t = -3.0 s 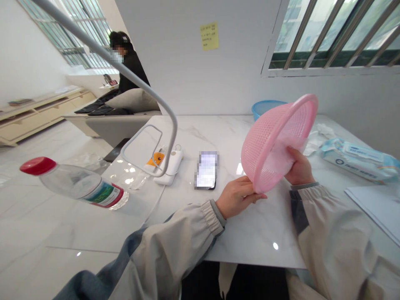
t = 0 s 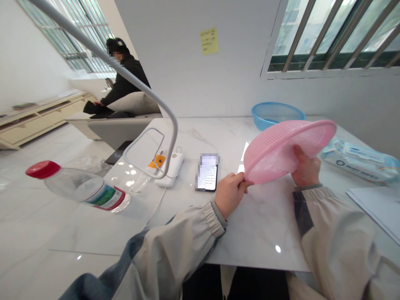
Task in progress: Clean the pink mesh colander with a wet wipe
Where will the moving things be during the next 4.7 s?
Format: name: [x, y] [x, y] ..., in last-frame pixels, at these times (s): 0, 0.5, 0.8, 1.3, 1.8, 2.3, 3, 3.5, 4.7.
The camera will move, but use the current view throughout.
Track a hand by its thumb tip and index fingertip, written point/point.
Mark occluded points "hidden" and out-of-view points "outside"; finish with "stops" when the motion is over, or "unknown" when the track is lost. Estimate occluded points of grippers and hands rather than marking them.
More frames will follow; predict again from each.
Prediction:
pink mesh colander: [288, 150] [285, 151] [278, 151] [280, 152] [280, 152] [279, 152] [277, 149] [275, 147] [286, 139]
white wet wipe: [288, 157] [285, 159] [281, 160] [281, 162] [280, 163] [279, 164] [276, 166] [274, 170] [283, 170]
left hand: [251, 182]/[247, 189] [254, 186]/[250, 191] [258, 192]/[250, 196] [262, 195]/[252, 196] [265, 198]/[253, 197] [267, 201]/[253, 199] [266, 199]/[253, 200] [265, 198]/[254, 199] [264, 194]/[260, 167]
right hand: [293, 146]/[303, 145] [291, 146]/[299, 146] [285, 148]/[293, 147] [284, 148]/[289, 146] [283, 148]/[285, 146] [280, 149]/[283, 146] [276, 150]/[277, 147] [270, 152]/[269, 149] [274, 153]/[273, 149]

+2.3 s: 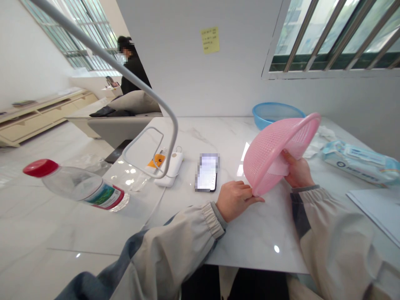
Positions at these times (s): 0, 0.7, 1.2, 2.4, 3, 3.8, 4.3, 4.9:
pink mesh colander: [279, 152] [277, 150] [276, 148] [286, 140] [288, 141] [286, 139] [284, 138] [288, 135]
white wet wipe: [279, 165] [276, 167] [274, 171] [283, 171] [285, 174] [284, 171] stops
left hand: [266, 201]/[252, 200] [266, 200]/[253, 200] [264, 199]/[253, 200] [264, 195]/[260, 168] [255, 189]/[263, 169] [251, 190]/[264, 173] [254, 187]/[262, 168] [248, 190]/[264, 171]
right hand: [281, 150]/[283, 147] [276, 150]/[278, 148] [270, 153]/[269, 149] [275, 154]/[273, 149] [274, 156]/[278, 149] unknown

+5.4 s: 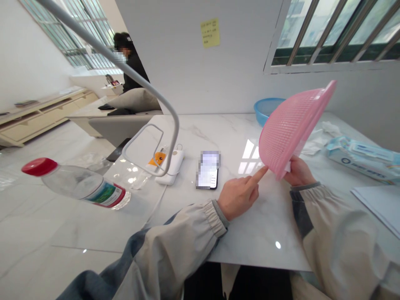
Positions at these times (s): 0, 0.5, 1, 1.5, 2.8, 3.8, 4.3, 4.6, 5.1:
pink mesh colander: [293, 128] [288, 134] [290, 129] [285, 133] [281, 133] stops
white wet wipe: [288, 167] [286, 167] [286, 166] [283, 162] [281, 157] stops

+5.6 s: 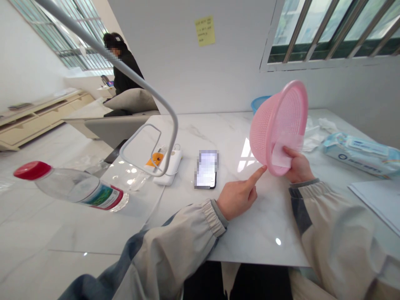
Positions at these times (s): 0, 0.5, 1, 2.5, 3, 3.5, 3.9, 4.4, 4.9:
left hand: [251, 188]/[262, 167] [254, 187]/[259, 164] [254, 187]/[254, 160] [254, 188]/[253, 161] [252, 187]/[256, 161] [252, 189]/[258, 163] [252, 190]/[263, 169] [251, 190]/[264, 168] [253, 184]/[251, 157]

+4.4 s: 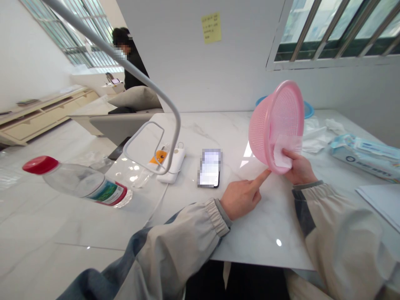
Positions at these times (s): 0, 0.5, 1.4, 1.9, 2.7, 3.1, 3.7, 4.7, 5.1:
pink mesh colander: [277, 127] [279, 132] [270, 141] [272, 142] [271, 147] [272, 147] [271, 149] [268, 149] [266, 146]
left hand: [255, 190]/[268, 169] [257, 184]/[256, 157] [254, 176]/[250, 154] [257, 177]/[251, 156] [256, 178]/[249, 156] [260, 179]/[252, 158] [267, 183]/[254, 160] [260, 178]/[243, 155] [254, 175]/[243, 155]

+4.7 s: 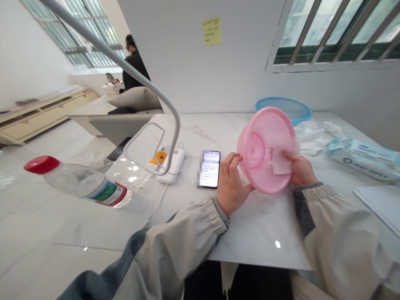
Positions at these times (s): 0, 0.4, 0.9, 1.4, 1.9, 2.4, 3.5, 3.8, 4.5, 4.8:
pink mesh colander: [267, 150] [265, 148] [266, 147] [266, 146] [267, 146] [266, 144] [270, 134] [272, 131] [276, 133] [274, 136]
left hand: [259, 179]/[243, 156] [253, 176]/[242, 156] [249, 175]/[245, 157] [252, 178]/[248, 158] [253, 179]/[250, 159] [248, 177]/[251, 161] [257, 190]/[261, 163] [260, 194]/[264, 165] [261, 187]/[257, 159] [260, 179]/[256, 178]
right hand: [280, 153]/[279, 148] [279, 153]/[277, 147] [279, 154]/[278, 148] [279, 154]/[277, 147] [280, 154]/[275, 149] [280, 154]/[276, 147] [281, 153]/[278, 144] [280, 153]/[278, 144] [284, 152]/[283, 144] [285, 150]/[288, 141]

